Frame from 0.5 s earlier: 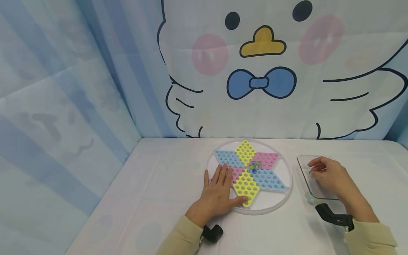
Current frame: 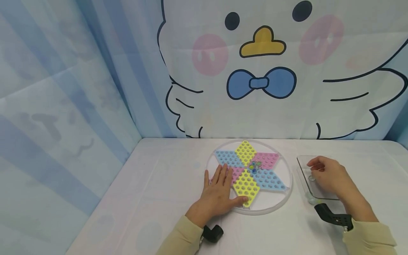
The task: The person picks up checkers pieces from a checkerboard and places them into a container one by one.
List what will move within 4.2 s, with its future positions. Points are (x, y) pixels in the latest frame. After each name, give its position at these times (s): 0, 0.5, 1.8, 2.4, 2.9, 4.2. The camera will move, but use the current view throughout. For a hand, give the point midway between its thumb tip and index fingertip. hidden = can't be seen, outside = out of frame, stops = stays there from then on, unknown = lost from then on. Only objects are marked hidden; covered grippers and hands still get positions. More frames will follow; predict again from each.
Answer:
right hand: (311, 168) (308, 151) (272, 159) (263, 157) stops

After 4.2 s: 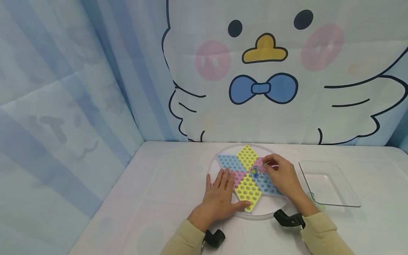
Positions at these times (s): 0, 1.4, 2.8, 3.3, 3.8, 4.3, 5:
green glass marble: (265, 166) (289, 164) (316, 170) (319, 174) (318, 184) (317, 196) (317, 196)
right hand: (264, 162) (289, 161) (314, 165) (316, 171) (313, 178) (311, 173) (304, 163)

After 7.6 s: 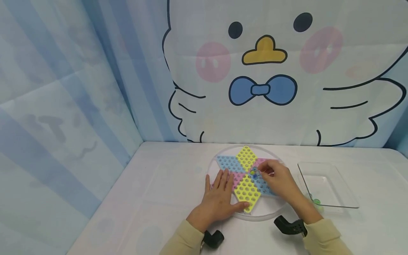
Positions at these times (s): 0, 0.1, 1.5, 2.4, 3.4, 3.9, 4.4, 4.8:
pale clear glass marble: (258, 173) (258, 173) (256, 171) (259, 171) (264, 168) (268, 165) (280, 165) (292, 165)
right hand: (261, 170) (260, 170) (258, 171) (259, 168) (265, 165) (270, 163) (281, 163) (292, 162)

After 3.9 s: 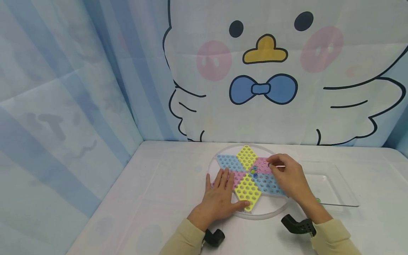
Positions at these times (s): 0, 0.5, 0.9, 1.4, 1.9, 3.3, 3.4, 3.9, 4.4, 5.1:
pale clear glass marble: (269, 164) (281, 164) (293, 164) (304, 164) (311, 166) (311, 178) (311, 178) (309, 189) stops
right hand: (270, 162) (281, 162) (293, 161) (303, 160) (310, 162) (311, 175) (311, 175) (309, 173) (305, 164) (292, 162)

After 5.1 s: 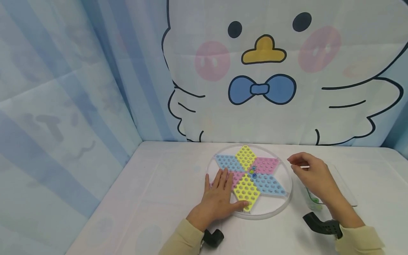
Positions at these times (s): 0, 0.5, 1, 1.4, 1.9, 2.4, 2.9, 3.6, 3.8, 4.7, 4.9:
blue glass marble: (254, 176) (254, 176) (254, 176) (254, 176) (254, 176) (254, 176) (251, 175) (254, 174) (256, 174) (260, 169) (263, 169)
right hand: (290, 162) (279, 162) (264, 164) (260, 166) (258, 170) (255, 173) (253, 173) (254, 172) (255, 171) (260, 167) (263, 166)

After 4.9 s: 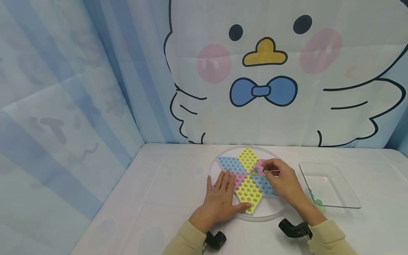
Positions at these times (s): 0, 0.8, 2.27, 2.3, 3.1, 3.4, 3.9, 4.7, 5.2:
blue glass marble: (265, 170) (285, 166) (314, 170) (314, 170) (313, 177) (312, 181) (315, 192) stops
right hand: (265, 167) (285, 163) (314, 166) (314, 166) (312, 175) (311, 179) (311, 173) (305, 161) (291, 161)

